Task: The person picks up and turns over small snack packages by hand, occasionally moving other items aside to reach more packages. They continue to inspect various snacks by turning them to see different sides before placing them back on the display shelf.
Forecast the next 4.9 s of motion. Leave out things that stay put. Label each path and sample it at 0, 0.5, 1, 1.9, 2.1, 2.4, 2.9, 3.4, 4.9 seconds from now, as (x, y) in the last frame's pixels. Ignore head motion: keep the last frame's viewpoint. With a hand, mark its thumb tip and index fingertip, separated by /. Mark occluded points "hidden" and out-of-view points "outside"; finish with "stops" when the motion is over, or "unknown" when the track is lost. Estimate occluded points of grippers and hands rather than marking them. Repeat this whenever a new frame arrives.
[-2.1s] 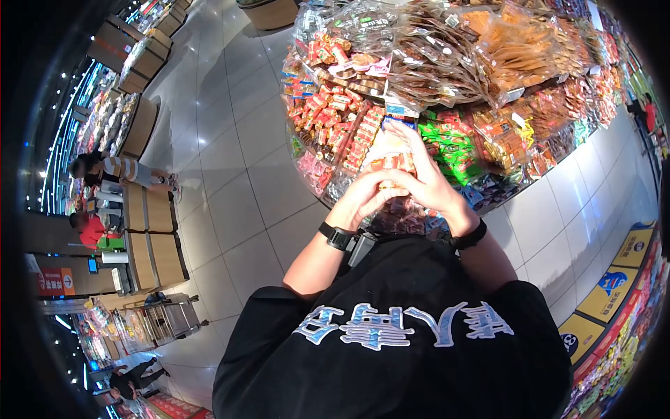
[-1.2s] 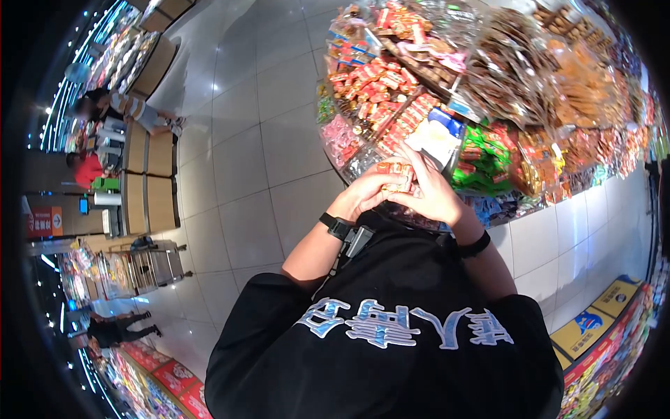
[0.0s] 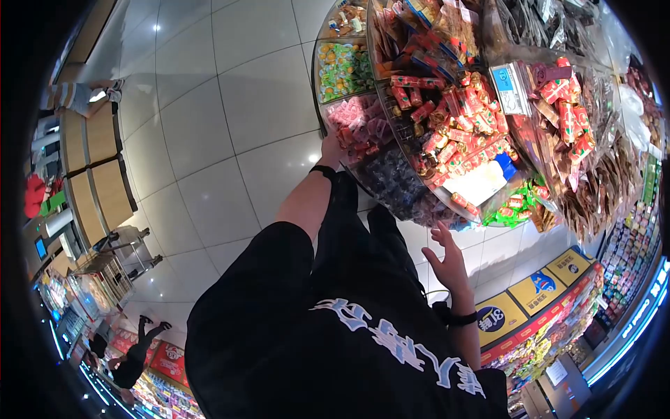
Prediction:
bunch of red-wrapped snack rolls: (486, 153) (486, 153) (486, 153) (486, 153) (486, 153) (486, 153) (486, 153) (491, 149) (498, 226)
left hand: (338, 130)/(341, 132) (340, 129)/(342, 135) (347, 158)/(349, 159) (453, 201)/(444, 209) (460, 200)/(449, 207) (457, 188)/(448, 196) (480, 185)/(480, 192) (463, 198)/(459, 205) (521, 212)/(515, 230)
right hand: (425, 250)/(441, 222) (445, 234)/(455, 218) (455, 197)/(477, 198) (471, 200)/(471, 204) (470, 199)/(467, 203) (479, 194)/(471, 198) (495, 178)/(495, 175) (481, 157)/(510, 148) (507, 231)/(521, 217)

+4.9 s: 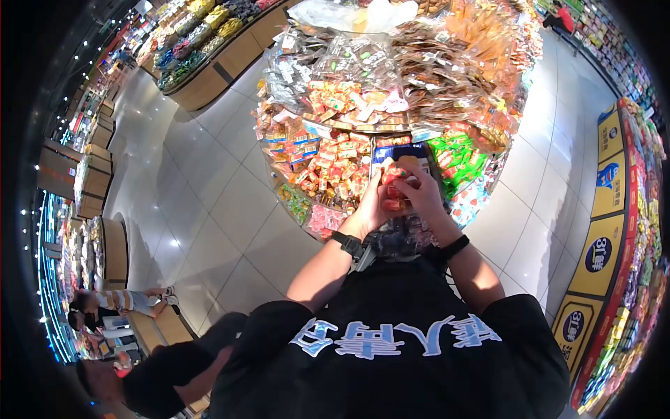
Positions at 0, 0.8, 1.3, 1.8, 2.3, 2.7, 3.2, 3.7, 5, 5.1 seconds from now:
bunch of red-wrapped snack rolls: (396, 189) (468, 211) (460, 236) (396, 223) (359, 216) (367, 206) (392, 181) (431, 183) (420, 183) (424, 180)
left hand: (380, 167)/(410, 177) (465, 192)/(492, 202) (458, 216)/(480, 223) (382, 201)/(413, 210) (346, 193)/(368, 196) (366, 189)/(376, 192) (389, 157)/(404, 166) (433, 156)/(447, 167) (421, 163)/(428, 165) (421, 164)/(429, 165)
right hand: (397, 185)/(398, 167) (499, 203)/(496, 192) (487, 232)/(484, 210) (428, 210)/(427, 190) (366, 221)/(374, 203) (374, 223)/(381, 193) (437, 181)/(437, 153) (460, 183)/(456, 175) (428, 192)/(429, 163) (432, 189)/(433, 162)

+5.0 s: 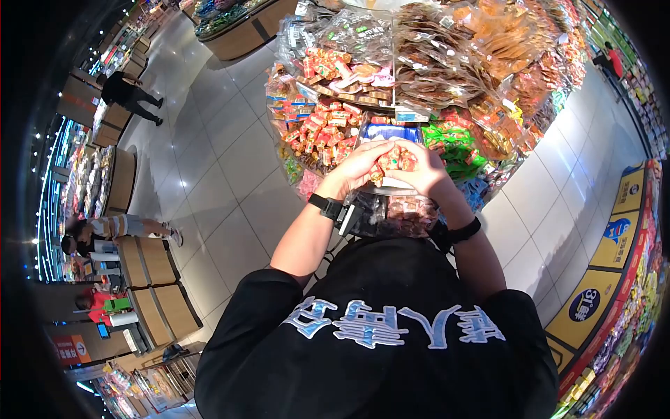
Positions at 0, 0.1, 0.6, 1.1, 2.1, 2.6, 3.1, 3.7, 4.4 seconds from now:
bunch of red-wrapped snack rolls: (393, 162) (396, 159) (418, 159) (408, 156) (422, 157) (447, 154) (444, 154) (431, 159) (431, 191)
red-wrapped snack roll: hidden hidden (381, 146) (385, 139) (382, 153) (386, 156) (381, 157) (375, 160) hidden
left hand: (390, 140)/(400, 144) (389, 140)/(400, 144) (381, 148)/(386, 127) (398, 155)/(394, 125) (401, 154)/(402, 152) (382, 141)/(398, 145) (373, 139)/(394, 143) (372, 142)/(395, 146) (418, 175)/(437, 181)
right hand: (391, 170)/(398, 141) (394, 168)/(403, 141) (403, 169)/(413, 147) (394, 167)/(412, 142) (407, 165)/(424, 139) (432, 157)/(444, 136) (454, 147)/(444, 136) (434, 155)/(430, 143) (423, 200)/(424, 187)

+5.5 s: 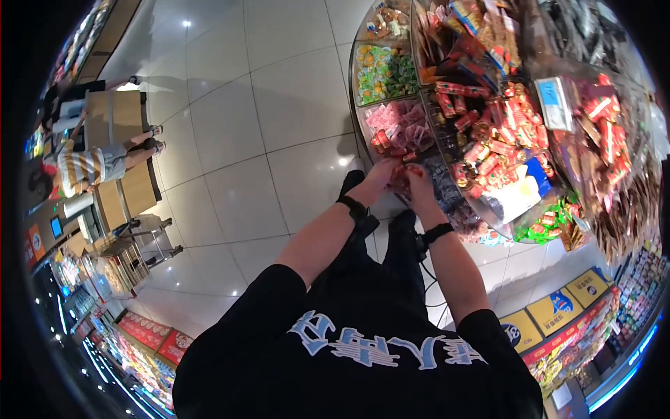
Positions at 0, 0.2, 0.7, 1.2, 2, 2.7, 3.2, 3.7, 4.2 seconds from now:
bunch of red-wrapped snack rolls: (403, 176) (409, 159) (417, 138) (411, 145) hidden hidden hidden hidden hidden
left hand: (399, 160)/(404, 164) (404, 139)/(408, 139) (409, 136)/(413, 130) (407, 122)/(409, 124) (447, 200)/(444, 201) (503, 219)/(501, 215) (529, 193)/(524, 205) (516, 194)/(514, 195) (506, 189)/(505, 191)
right hand: (404, 173)/(405, 167) (415, 150)/(414, 147) (430, 149)/(426, 148) (429, 174)/(427, 171) (545, 181)/(544, 177) (546, 165)/(533, 176) (544, 208)/(547, 201) (541, 168)/(538, 178) (546, 170)/(545, 184)

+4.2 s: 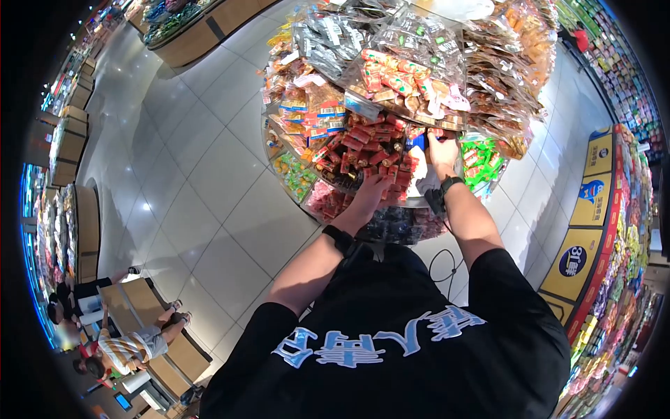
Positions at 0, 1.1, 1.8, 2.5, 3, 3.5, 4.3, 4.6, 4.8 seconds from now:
bunch of red-wrapped snack rolls: hidden (415, 150) (411, 150) (415, 151) (413, 142) (416, 145) (454, 193) (472, 200) (493, 207)
red-wrapped snack roll: hidden hidden hidden hidden hidden hidden (413, 191) (441, 209) (462, 216)
left hand: (390, 179)/(394, 180) (377, 182)/(380, 189) (389, 202)/(390, 207) (410, 212)/(409, 210) (412, 217)/(410, 220) (409, 210)/(408, 215) (423, 171)/(429, 179) (453, 192)/(457, 191) (471, 198)/(475, 199)
right hand: (429, 134)/(442, 142) (414, 129)/(412, 134) (413, 132)/(416, 135) (418, 135)/(420, 133) (410, 133)/(414, 133) (415, 128)/(415, 132) (453, 176)/(445, 180) (475, 179)/(462, 190) (496, 192)/(489, 192)

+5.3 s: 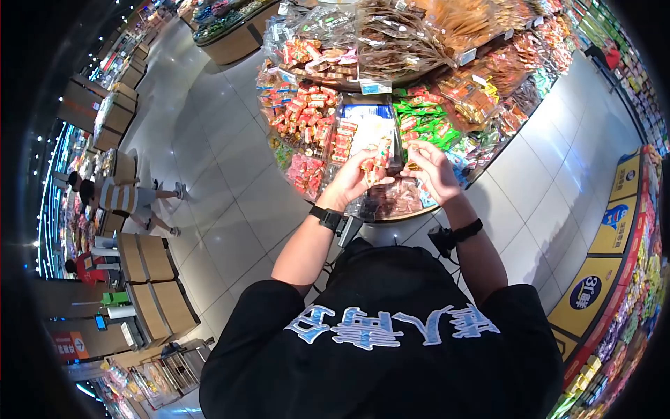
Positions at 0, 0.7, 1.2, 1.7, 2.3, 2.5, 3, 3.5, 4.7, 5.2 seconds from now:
bunch of red-wrapped snack rolls: (411, 153) (393, 172) (389, 166) (382, 174) (393, 178) (398, 183) (434, 184) (394, 203) (294, 262) (330, 232)
red-wrapped snack roll: (371, 171) hidden hidden hidden hidden hidden (387, 190) hidden (254, 253) (279, 229)
left hand: (373, 150)/(384, 156) (379, 159)/(387, 165) (379, 157)/(385, 161) (378, 159)/(381, 168) (383, 164)/(382, 175) (392, 168)/(390, 180) (389, 169)/(397, 183) (385, 182)/(391, 207) (245, 241)/(261, 237) (271, 217)/(289, 212)
right hand: (411, 155)/(407, 145) (405, 188)/(405, 151) (396, 181)/(406, 148) (409, 163)/(414, 158) (413, 172)/(407, 164) (404, 181)/(401, 170) (423, 184)/(424, 176) (393, 208)/(392, 194) (287, 265)/(288, 253) (322, 239)/(323, 227)

